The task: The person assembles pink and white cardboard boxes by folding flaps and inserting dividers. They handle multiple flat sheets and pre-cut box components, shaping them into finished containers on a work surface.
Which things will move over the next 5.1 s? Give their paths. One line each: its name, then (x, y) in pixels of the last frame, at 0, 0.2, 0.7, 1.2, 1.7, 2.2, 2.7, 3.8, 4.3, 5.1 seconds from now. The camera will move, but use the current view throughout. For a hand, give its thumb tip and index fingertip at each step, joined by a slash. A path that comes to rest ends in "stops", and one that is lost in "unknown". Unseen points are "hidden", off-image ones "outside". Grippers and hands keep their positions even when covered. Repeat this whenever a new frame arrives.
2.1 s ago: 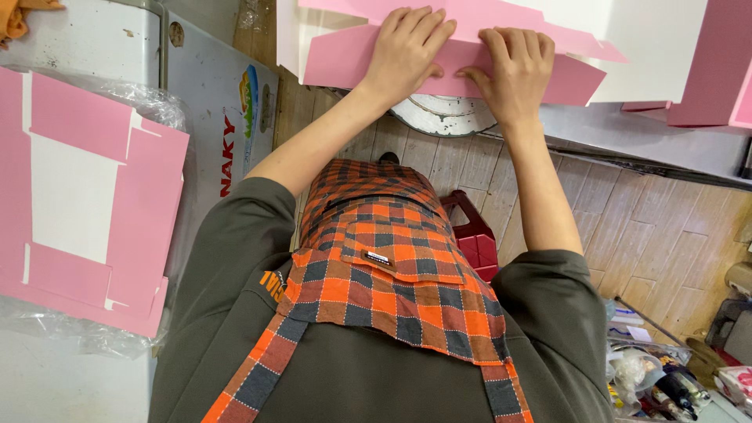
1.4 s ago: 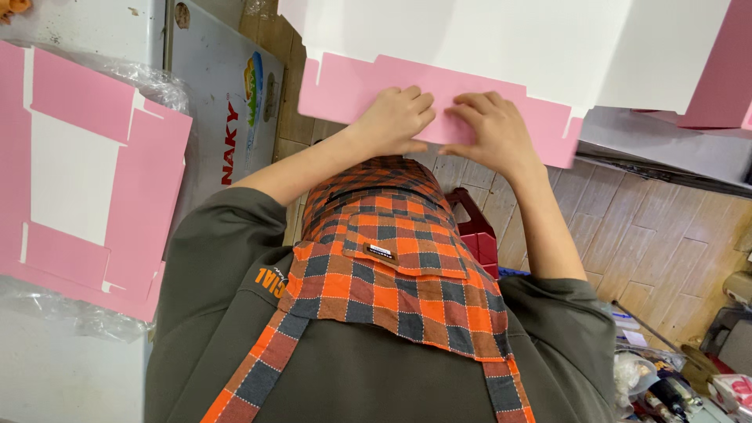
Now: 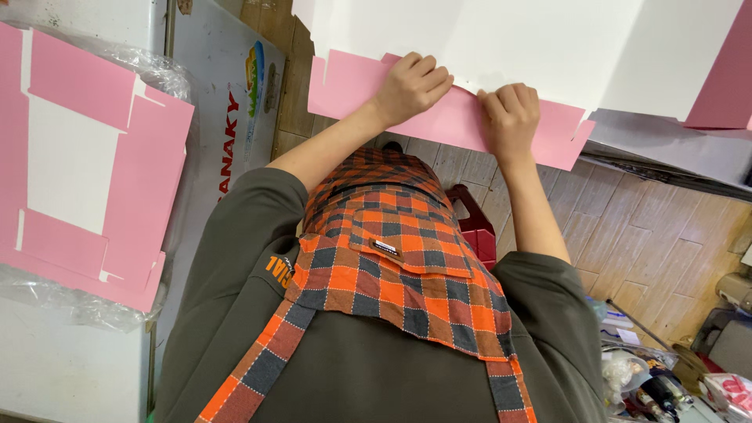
pink and white cardboard box blank: (482, 41) (484, 42) (493, 46) (478, 48) (447, 45) (477, 51) (443, 77) (459, 49) (468, 37) (481, 46)
left hand: (441, 82)/(444, 77) (438, 100)/(447, 80) (433, 150)/(441, 74) (425, 56)/(421, 7) (392, 166)/(397, 93) (357, 14)/outside (292, 18)/(297, 55) (356, 67)/(373, 38) (400, 29)/(385, 1) (447, 65)/outside
right hand: (480, 94)/(489, 105) (485, 94)/(485, 90) (469, 116)/(467, 92) (425, 92)/(410, 67) (474, 44)/(470, 15) (553, 164)/(548, 117) (492, 193)/(528, 148) (510, 164)/(524, 140) (542, 116)/(566, 110) (474, 83)/(519, 31)

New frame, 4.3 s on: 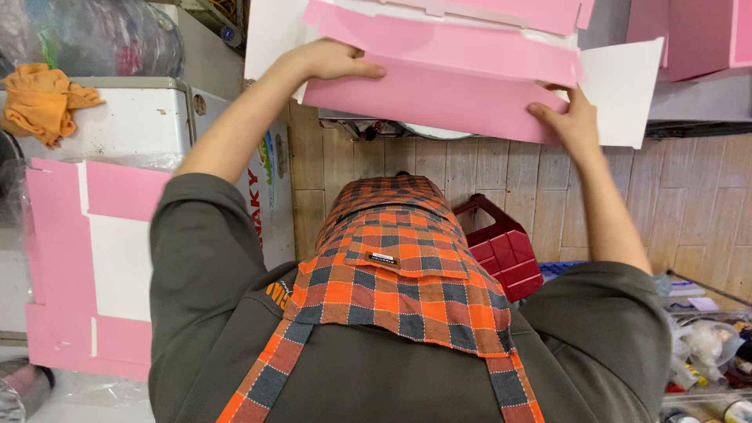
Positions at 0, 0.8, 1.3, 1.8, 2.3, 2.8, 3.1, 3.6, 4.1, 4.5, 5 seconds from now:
pink and white cardboard box blank: (444, 65) (458, 69) (453, 71) (453, 73) (451, 74) (452, 70) (455, 64) (452, 71) (450, 75) (453, 78) (457, 71)
left hand: (385, 75)/(365, 57) (432, 92)/(418, 34) (458, 98)/(463, 57) (434, 99)/(429, 38) (440, 89)/(442, 50) (445, 86)/(438, 71) (453, 92)/(448, 72) (443, 99)/(453, 90) (446, 108)/(452, 109) (448, 118)/(465, 111) (451, 108)/(456, 110)
right hand: (531, 110)/(552, 99) (460, 100)/(487, 47) (473, 87)/(480, 49) (455, 103)/(484, 40) (462, 92)/(476, 58) (470, 79)/(476, 68) (474, 81)/(477, 65) (478, 106)/(488, 95) (479, 114)/(477, 105) (483, 121)/(473, 113) (488, 114)/(500, 118)

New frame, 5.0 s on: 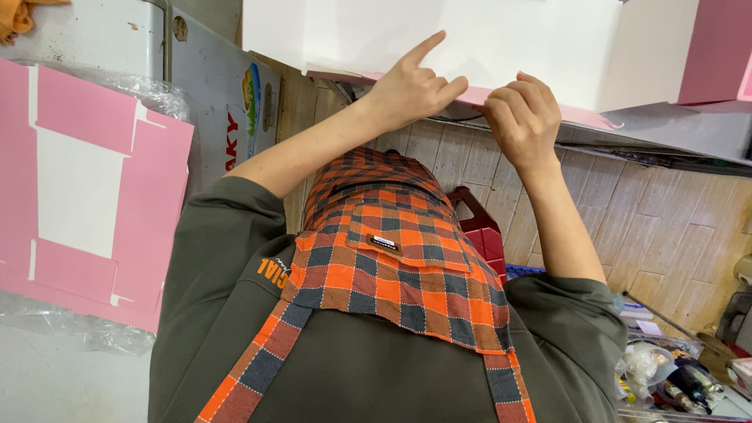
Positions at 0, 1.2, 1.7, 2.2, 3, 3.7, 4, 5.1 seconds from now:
left hand: (444, 83)/(448, 86) (454, 120)/(448, 82) (467, 92)/(433, 76) (456, 69)/(456, 51) (458, 58)/(473, 31) (461, 58)/(465, 42) (456, 58)/(462, 48) (325, 35)/(301, 24)
right hand: (480, 97)/(492, 104) (480, 116)/(485, 121) (477, 121)/(479, 123) (478, 97)/(484, 94) (481, 71)/(497, 47) (477, 59)/(490, 54) (478, 62)/(485, 66) (466, 82)/(479, 83)

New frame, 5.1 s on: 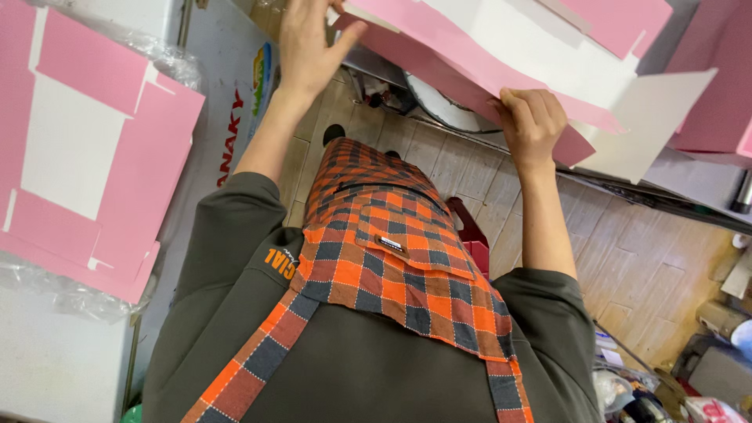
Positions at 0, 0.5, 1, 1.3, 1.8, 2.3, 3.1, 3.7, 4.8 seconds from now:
pink and white cardboard box blank: (499, 53) (510, 54) (516, 47) (507, 46) (504, 50) (504, 54) (500, 53) (485, 62) (482, 68)
left hand: (363, 26)/(340, 11) (425, 34)/(424, 9) (428, 29)/outside (454, 70)/(458, 56) (451, 74)/(455, 68) (418, 62)/(429, 55) (438, 140)/(446, 113) (459, 102)/(461, 84) (414, 99)/(426, 92)
right hand: (493, 96)/(505, 100) (498, 93)/(511, 104) (502, 94)/(515, 102) (495, 94)/(508, 100) (500, 101)/(511, 107) (498, 106)/(511, 98) (497, 159)/(518, 120) (501, 147)/(510, 115) (482, 125)/(484, 116)

